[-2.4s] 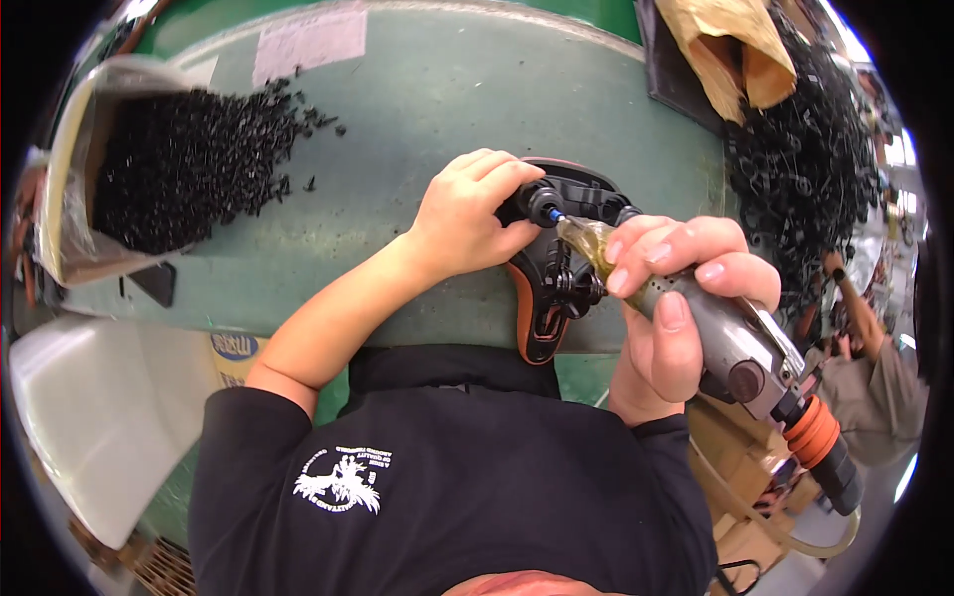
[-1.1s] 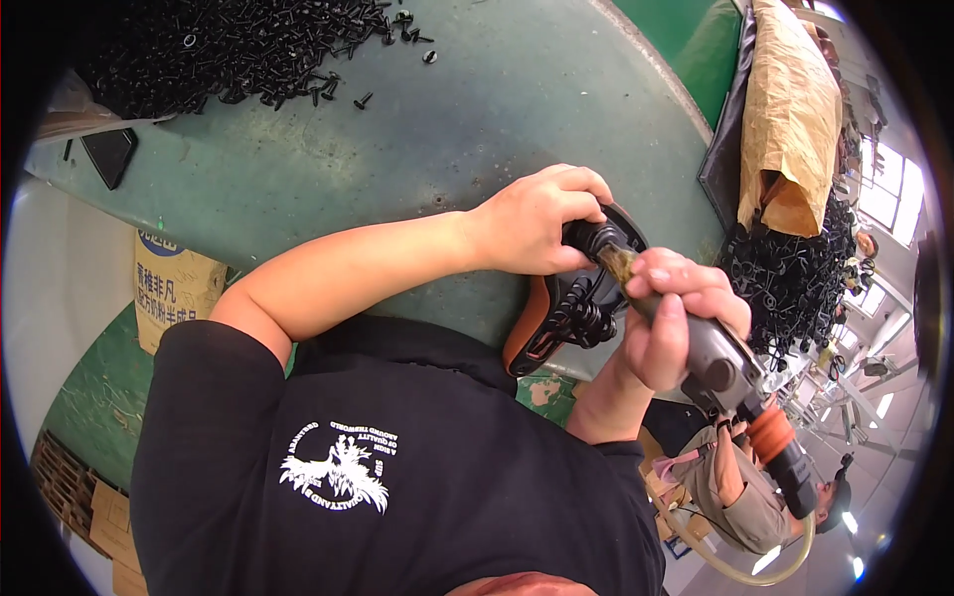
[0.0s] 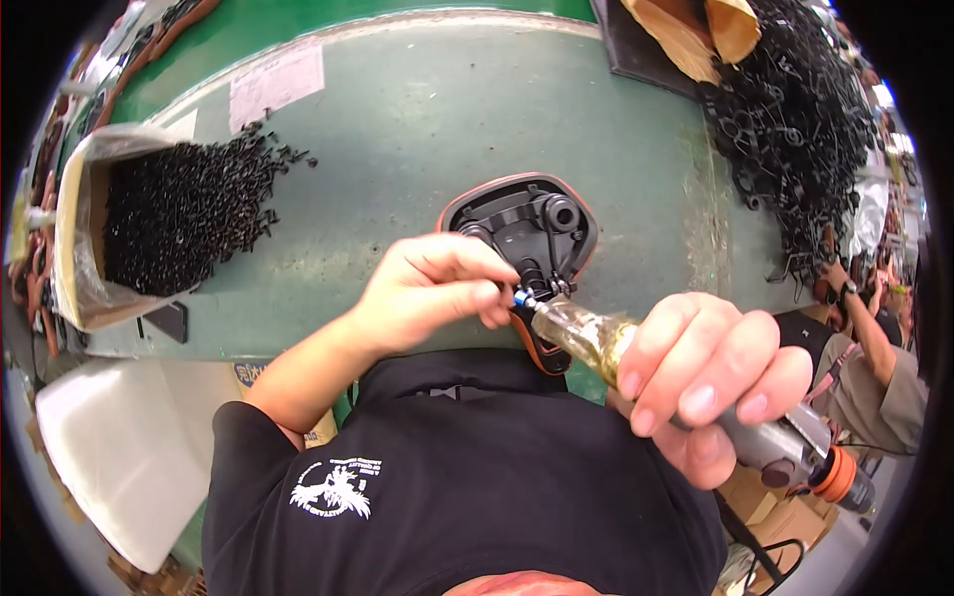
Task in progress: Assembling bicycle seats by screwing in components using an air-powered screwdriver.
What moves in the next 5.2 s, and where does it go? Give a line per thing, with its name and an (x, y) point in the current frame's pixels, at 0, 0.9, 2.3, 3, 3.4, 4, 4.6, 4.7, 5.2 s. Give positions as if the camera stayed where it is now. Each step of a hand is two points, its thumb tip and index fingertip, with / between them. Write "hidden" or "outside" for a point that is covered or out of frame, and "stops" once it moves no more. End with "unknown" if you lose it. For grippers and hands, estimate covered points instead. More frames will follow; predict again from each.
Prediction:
air-powered screwdriver: (730, 417) (759, 368) (742, 333) (707, 304) (601, 329) (699, 412) (698, 439) (716, 419) (641, 338)
brown and black bicycle seat: (525, 250) (522, 268) (292, 4) hidden hidden hidden hidden hidden hidden
brown and black bicycle seat: hidden (795, 283) (795, 283) (699, 255) (542, 237) (522, 237) stops
left hand: (485, 294)/(502, 283) (530, 229)/(571, 196) (257, 28)/(251, 27) (313, 159)/(306, 154) (308, 149)/(296, 153) (482, 311)/(504, 304) (495, 311)/(512, 283) (463, 260)/(455, 205) (475, 230)/(469, 186)
right hand: (688, 443)/(748, 416) (690, 320)/(744, 307) (716, 310)/(728, 305) (678, 299)/(689, 290) (568, 351)/(569, 333) (663, 425)/(717, 372) (612, 454)/(676, 425) (637, 428)/(704, 405) (552, 295)/(612, 262)

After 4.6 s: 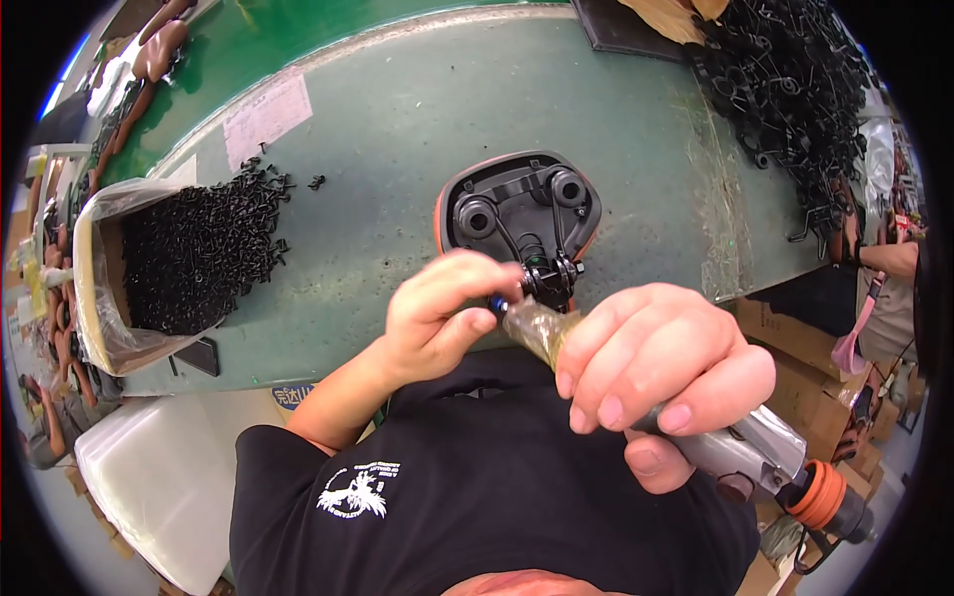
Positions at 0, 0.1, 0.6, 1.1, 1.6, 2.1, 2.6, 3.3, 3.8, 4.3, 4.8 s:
air-powered screwdriver: (708, 429) (725, 406) (633, 327) (518, 320) (510, 249) (635, 351) (736, 360) (769, 410) (720, 307) (652, 255) (736, 294)
brown and black bicycle seat: (522, 231) (522, 231) (525, 239) (537, 245) (539, 252) (526, 246) (526, 246) (526, 246) (517, 263) (522, 281) (377, 93)
left hand: (501, 312)/(515, 281) (466, 264)/(447, 212) (477, 232)/(462, 190) (494, 232)/(481, 196) (502, 227)/(481, 195) (375, 206)/(358, 190) (365, 194)/(357, 194) (544, 321)/(573, 259) (523, 230)/(555, 198) (534, 243)/(537, 210) (318, 81)/(298, 78)
right hand: (620, 449)/(681, 416) (641, 422)/(708, 393) (541, 292)/(589, 251) (483, 297)/(509, 262) (456, 224)/(462, 208) (590, 334)/(633, 288) (682, 356)/(746, 322) (706, 421)/(768, 401) (623, 267)/(663, 240) (556, 236)/(576, 211) (685, 268)/(720, 230)

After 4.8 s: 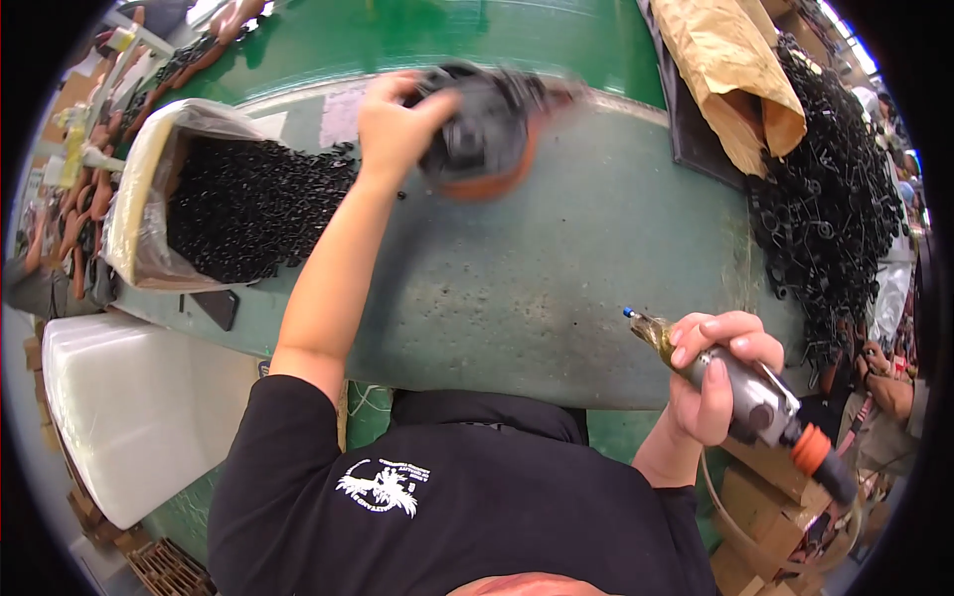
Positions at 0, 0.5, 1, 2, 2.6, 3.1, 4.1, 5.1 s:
air-powered screwdriver: (742, 390) (666, 295) (647, 289) (660, 304) (672, 344) (675, 330) (666, 318) (667, 318)
brown and black bicycle seat: (480, 131) (351, 8) stops
black smartphone: (216, 307) (216, 307) (216, 307) (216, 307) (216, 307) (216, 307) (216, 307) (206, 285)
left hand: (445, 100)/(427, 88) (366, 137)/(345, 126) (388, 184)/(379, 181) (375, 194)/(359, 179) (359, 188)/(353, 186) (367, 205)/(352, 187) (369, 213)/(354, 198) (215, 274)/(199, 298)
right hand: (711, 365)/(742, 343) (622, 277)/(638, 259) (605, 274)/(621, 256) (621, 280)/(641, 265) (636, 321)/(659, 304) (642, 316)/(656, 300) (620, 300)/(640, 279) (622, 303)/(647, 281)

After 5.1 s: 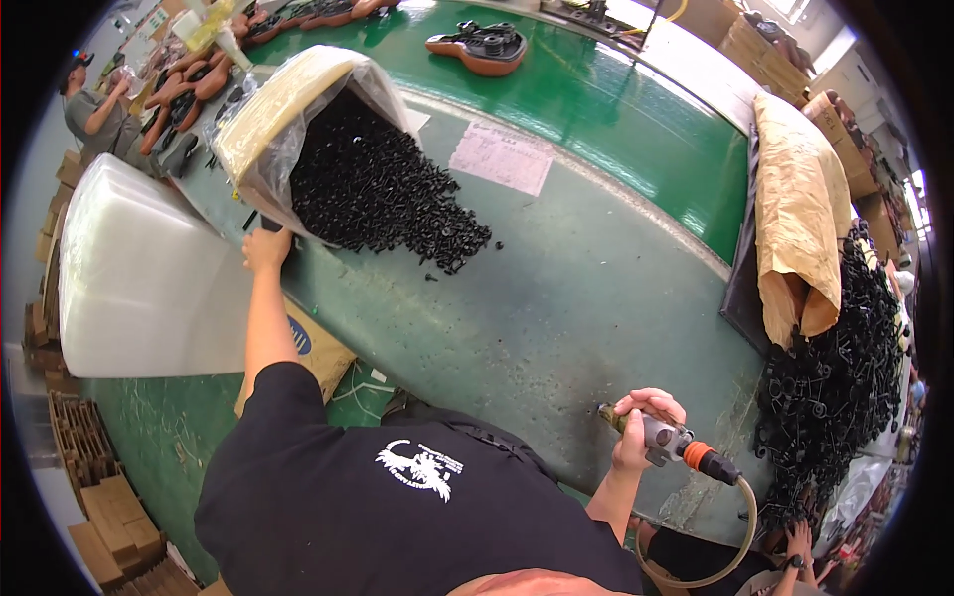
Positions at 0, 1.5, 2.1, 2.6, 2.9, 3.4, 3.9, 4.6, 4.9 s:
air-powered screwdriver: (660, 435) (652, 423) (660, 417) stops
left hand: (289, 223)/(262, 235) (447, 240)/(433, 213) (452, 236)/(440, 212) unknown
right hand: (630, 411)/(658, 401) (622, 398)/(647, 383) stops

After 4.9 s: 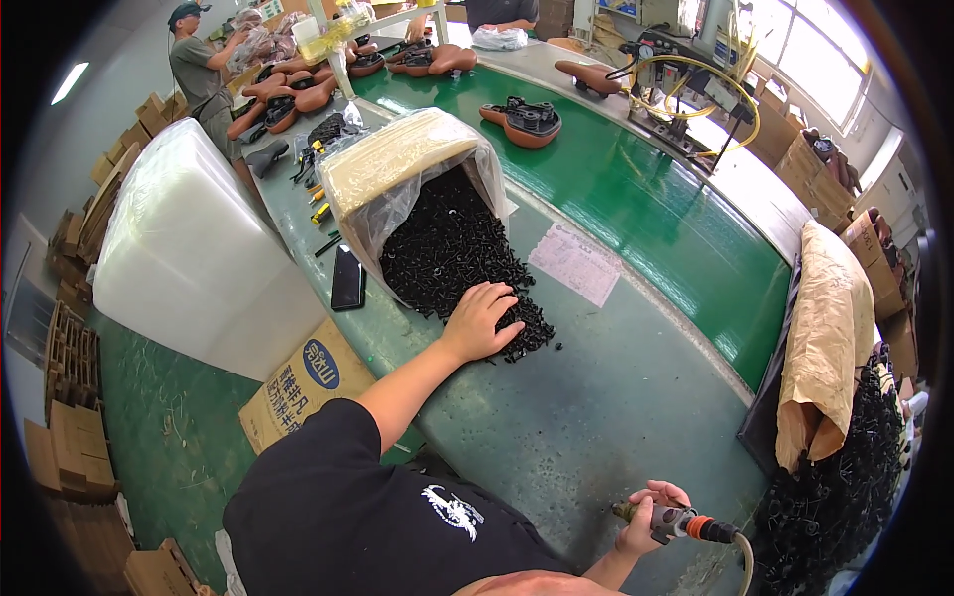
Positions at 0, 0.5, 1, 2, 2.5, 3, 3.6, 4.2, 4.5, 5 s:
air-powered screwdriver: (668, 520) (646, 523) (635, 516) (633, 520) (641, 516) (641, 517) (662, 562) outside outside outside
small black screw: hidden hidden hidden hidden hidden hidden (549, 424) (554, 511) (554, 509) (548, 500)
left hand: (519, 326)/(513, 302) (510, 323)/(508, 300) (501, 308)/(501, 288) (499, 306)/(498, 286) (504, 318)/(503, 305) (510, 316)/(510, 310) (543, 420)/(550, 409) (548, 512)/(568, 515) (546, 511)/(566, 512) (542, 503)/(560, 504)
right hand: (644, 499)/(668, 488) (624, 498)/(649, 489) (623, 493)/(647, 489) (622, 496)/(646, 493) (626, 495)/(647, 491) (627, 496)/(647, 492) (641, 524)/(675, 514) outside/(646, 592) outside/(638, 595) (606, 594)/(637, 589)

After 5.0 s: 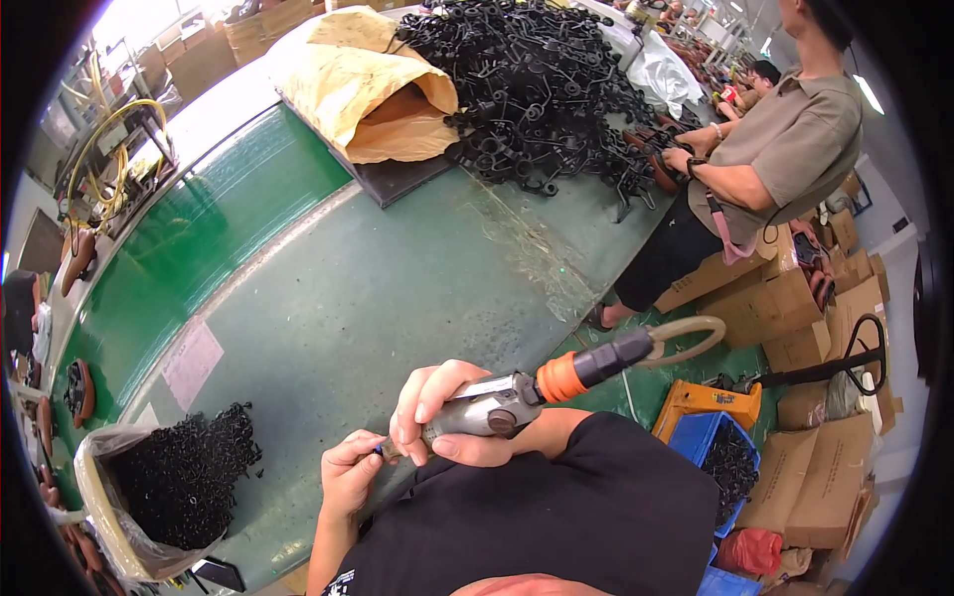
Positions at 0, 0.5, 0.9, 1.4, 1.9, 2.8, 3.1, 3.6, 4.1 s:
air-powered screwdriver: (484, 411) (459, 390) (421, 329) (414, 333) (417, 333) (495, 327) (544, 296) (558, 274) (442, 403)
brown and black bicycle seat: (660, 155) (660, 155) (660, 155) (660, 155) (660, 155) (660, 155) (660, 155) (549, 244) (397, 378)
small black screw: (374, 450) (369, 445) (381, 431) (374, 433) (375, 433) (431, 408) (481, 386) (529, 379) hidden
left hand: (378, 456)/(381, 437) (366, 446)/(381, 432) (319, 409)/(321, 402) (328, 407)/(326, 400) (334, 409)/(331, 402) (341, 410)/(335, 404) (339, 408)/(334, 401) (339, 412)/(332, 403) (354, 389)/(321, 363)
right hand: (436, 447)/(427, 418) (409, 421)/(404, 394) (398, 332)/(393, 329) (388, 334)/(386, 331) (391, 337)/(388, 333) (458, 343)/(457, 325) (510, 306)/(514, 289) (529, 291)/(531, 282) (451, 441)/(433, 427)

